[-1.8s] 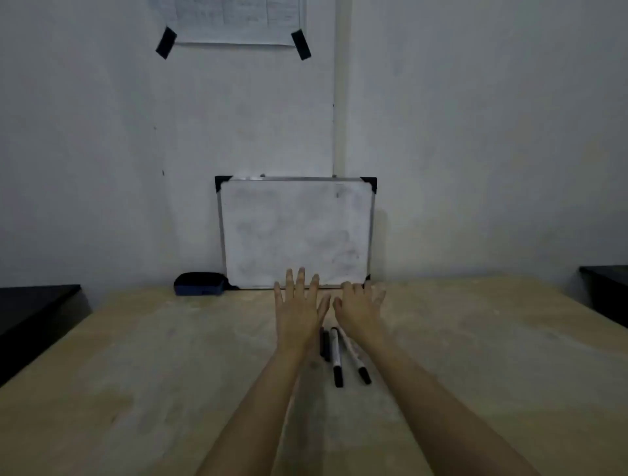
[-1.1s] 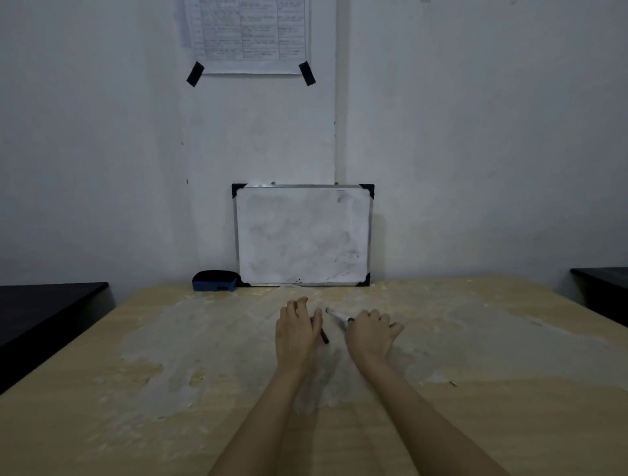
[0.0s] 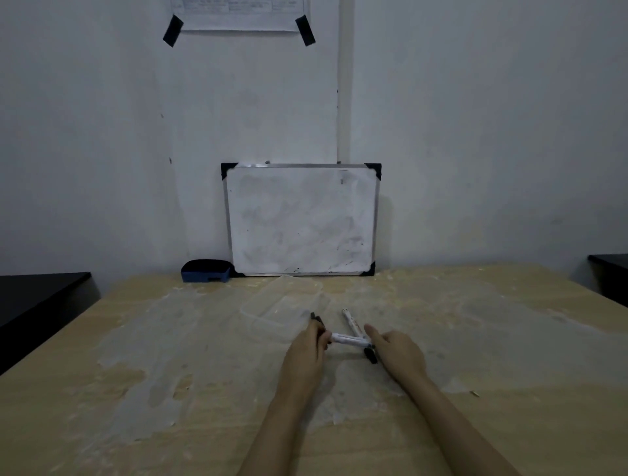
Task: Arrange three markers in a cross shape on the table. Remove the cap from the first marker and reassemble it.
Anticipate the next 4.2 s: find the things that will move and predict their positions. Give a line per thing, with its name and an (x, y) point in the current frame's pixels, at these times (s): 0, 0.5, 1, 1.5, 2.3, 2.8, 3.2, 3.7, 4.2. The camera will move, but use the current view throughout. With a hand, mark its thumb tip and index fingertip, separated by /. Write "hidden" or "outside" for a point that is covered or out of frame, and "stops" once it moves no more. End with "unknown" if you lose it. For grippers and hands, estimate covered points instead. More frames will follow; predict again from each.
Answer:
white marker with black cap: (355, 342) (349, 342) (357, 343) (351, 342) (360, 328) (365, 318) (345, 304) (344, 315) (351, 312)
small marker end plug: hidden hidden hidden hidden (307, 316) (308, 333) (308, 346) stops
left hand: (326, 327)/(330, 338) (316, 327)/(321, 353) (330, 328)/(329, 339) (319, 327)/(330, 350) (318, 314)/(310, 316) (332, 331)/(346, 326) (327, 334)/(348, 332) (323, 335)/(340, 335) (328, 335)/(344, 336)
right hand: (365, 325)/(381, 358) (369, 323)/(377, 357) (359, 332)/(370, 362) (369, 328)/(376, 357) (367, 320)/(376, 341) (366, 304)/(383, 290) (338, 287)/(353, 270) (346, 291)/(355, 281) (340, 310)/(361, 276)

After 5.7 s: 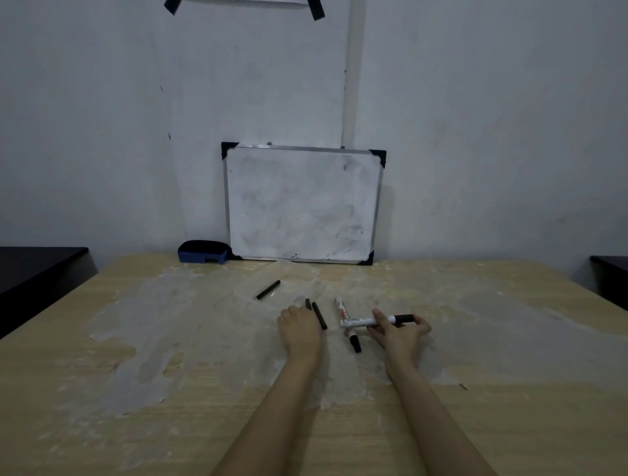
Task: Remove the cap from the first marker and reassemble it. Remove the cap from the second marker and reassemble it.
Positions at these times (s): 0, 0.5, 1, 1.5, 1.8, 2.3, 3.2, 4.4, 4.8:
white marker with black cap: (378, 321) (376, 321) (383, 316) (385, 303) (375, 313) (368, 317) (370, 315) (353, 318) (358, 324)
white marker with red label and black cap: (348, 326) (348, 326) (348, 326) (348, 326) (348, 326) (348, 326) (348, 326) (363, 283) (357, 317)
black ink cartridge: (308, 305) (316, 307) (331, 317) hidden hidden hidden hidden hidden hidden
small marker end plug: hidden hidden hidden hidden (312, 329) (329, 324) (333, 324) hidden hidden
left hand: (298, 316)/(297, 314) (313, 323)/(313, 316) (310, 319)/(320, 309) (312, 318)/(300, 312) (308, 325)/(305, 321) (329, 324)/(333, 318) (338, 327)/(333, 318) (350, 311)/(338, 297) (330, 307)/(333, 317)
right hand: (376, 314)/(409, 311) (375, 313)/(409, 309) (381, 309)/(414, 313) (391, 298)/(385, 296) (378, 307)/(392, 307) (367, 309)/(397, 304) (377, 304)/(404, 298) (354, 296)/(352, 293) (364, 308)/(358, 318)

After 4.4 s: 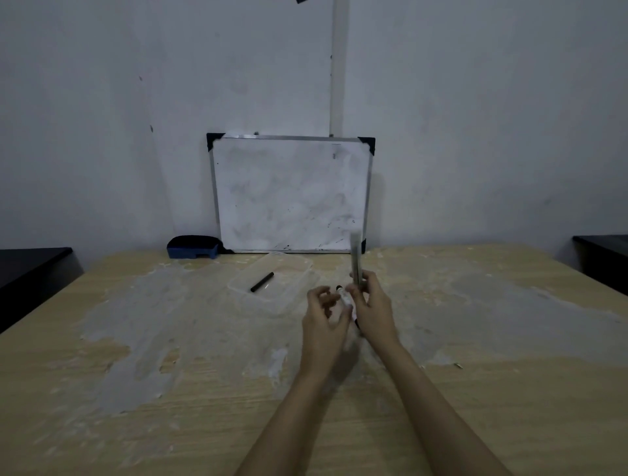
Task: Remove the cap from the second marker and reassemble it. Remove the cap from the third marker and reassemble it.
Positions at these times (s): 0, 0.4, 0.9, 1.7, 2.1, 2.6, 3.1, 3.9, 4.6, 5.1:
white marker with red label and black cap: (357, 270) (352, 304) (359, 314) (355, 308) (372, 288) (356, 293) (362, 285) (387, 308) (390, 307) (375, 308)
black ink cartridge: hidden hidden hidden hidden hidden hidden (327, 317) (265, 294) stops
left hand: (346, 299)/(333, 285) (325, 295)/(329, 305) (344, 298)/(334, 304) (316, 295)/(327, 322) (308, 307)/(296, 308) (320, 301)/(327, 301) (328, 311)/(338, 312) (318, 283)/(312, 276) (308, 311)/(318, 305) (325, 301)/(327, 285)
right hand: (348, 284)/(347, 281) (359, 294)/(353, 305) (369, 298)/(373, 326) (376, 285)/(375, 307) (378, 285)/(387, 299) (346, 283)/(371, 259) (358, 271)/(381, 244) (385, 298)/(414, 301) (394, 298)/(420, 300) (377, 295)/(401, 298)

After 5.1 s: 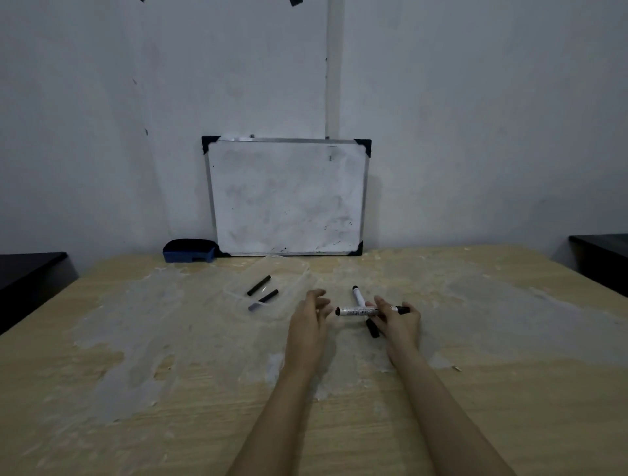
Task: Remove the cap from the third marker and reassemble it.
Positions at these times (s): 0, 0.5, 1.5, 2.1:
small marker end plug: hidden (311, 310) (327, 307) (322, 310)
left hand: (322, 304)/(324, 288) (307, 310)/(307, 299) (328, 307)/(330, 301) (320, 311)/(324, 308)
right hand: (374, 298)/(399, 300) (384, 294)/(398, 296) (367, 294)/(395, 286) (355, 291)/(390, 286)

